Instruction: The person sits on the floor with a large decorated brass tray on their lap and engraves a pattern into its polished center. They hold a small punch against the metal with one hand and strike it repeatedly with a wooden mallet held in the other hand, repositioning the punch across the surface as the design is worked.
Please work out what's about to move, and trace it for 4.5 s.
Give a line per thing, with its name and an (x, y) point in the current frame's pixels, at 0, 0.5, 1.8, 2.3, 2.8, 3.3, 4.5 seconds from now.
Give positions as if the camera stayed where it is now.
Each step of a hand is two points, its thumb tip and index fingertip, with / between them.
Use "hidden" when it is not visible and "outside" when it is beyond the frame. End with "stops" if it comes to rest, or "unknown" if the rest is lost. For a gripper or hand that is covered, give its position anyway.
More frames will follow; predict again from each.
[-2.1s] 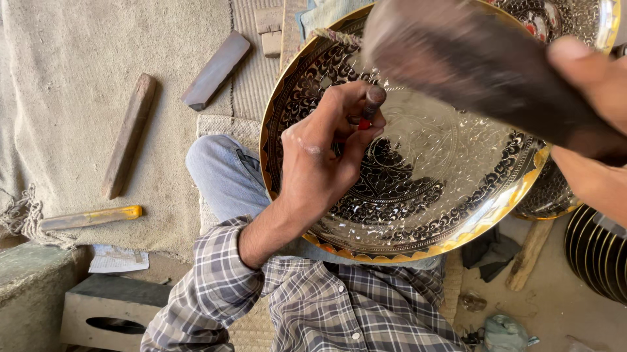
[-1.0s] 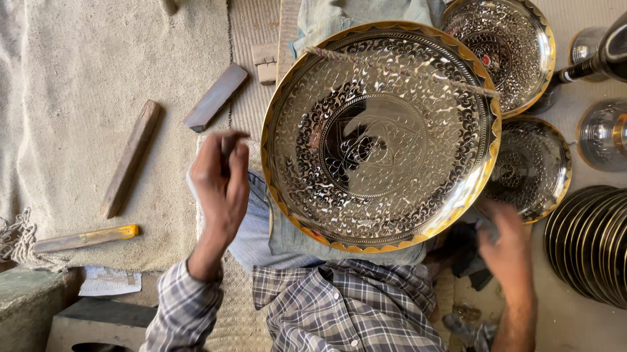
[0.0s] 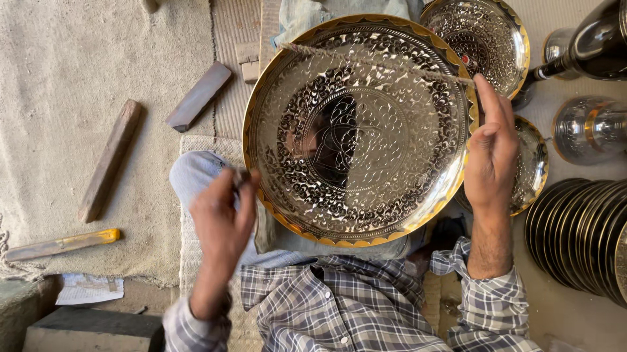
small metal punch with red band: (238, 184) (233, 189) (190, 200) (360, 142) (378, 124) (375, 126) (411, 142)
dark wooden mallet: hidden hidden hidden (425, 257) (571, 221) (583, 187) (504, 133)
left hand: (252, 175)/(245, 191) (242, 172)/(243, 199) (207, 170)/(212, 203) (361, 152)/(366, 125) (386, 143)/(376, 110) (382, 144)/(373, 110) (400, 156)/(421, 117)
right hand: (492, 121)/(482, 79) (491, 126)/(478, 82) (492, 155)/(503, 112) (437, 262)/(428, 230) (563, 218)/(583, 191) (545, 195)/(563, 192) (520, 185)/(539, 121)

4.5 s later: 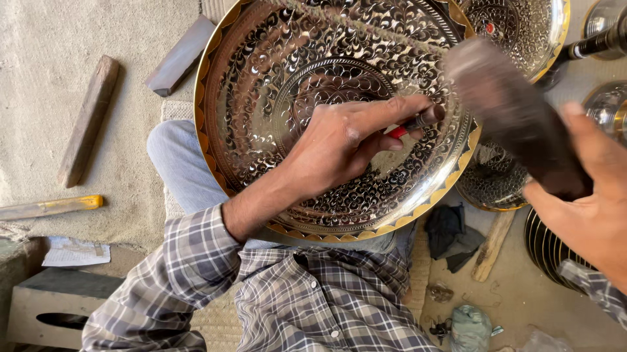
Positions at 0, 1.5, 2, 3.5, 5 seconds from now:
small metal punch with red band: (411, 125) (416, 138) (426, 177) (368, 122) (421, 176)
dark wooden mallet: (519, 119) (504, 157) (545, 222) (485, 99) (518, 230)
left hand: (398, 139)/(425, 97) (407, 153)/(435, 116) (404, 182)/(464, 170) (373, 141)/(365, 105) (392, 181)/(448, 175)
right hand: (528, 178)/(563, 109) (512, 198)/(549, 165) (477, 228)/(558, 209) (525, 146)/(528, 92) (472, 232)/(526, 217)

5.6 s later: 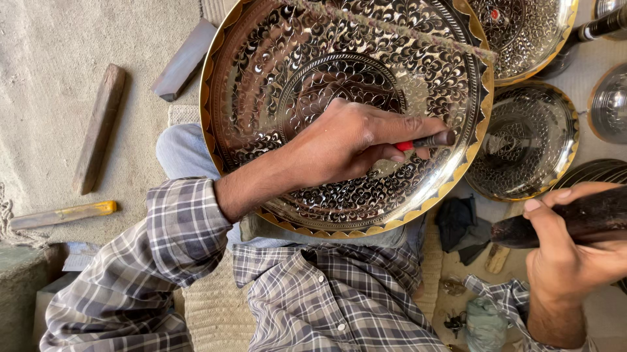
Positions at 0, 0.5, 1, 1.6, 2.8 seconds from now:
small metal punch with red band: (423, 142) (401, 125) (374, 122) (384, 121) (431, 165)
dark wooden mallet: (568, 220) (540, 96) (557, 70) (515, 81) (505, 183)
left hand: (404, 153)/(444, 127) (385, 136)/(409, 102) (372, 139)/(376, 108) (390, 136)/(390, 103) (411, 170)/(461, 154)
right hand: (536, 200)/(557, 213) (511, 171)/(546, 108) (523, 136)/(528, 110) (548, 142)/(567, 64) (495, 219)/(546, 190)

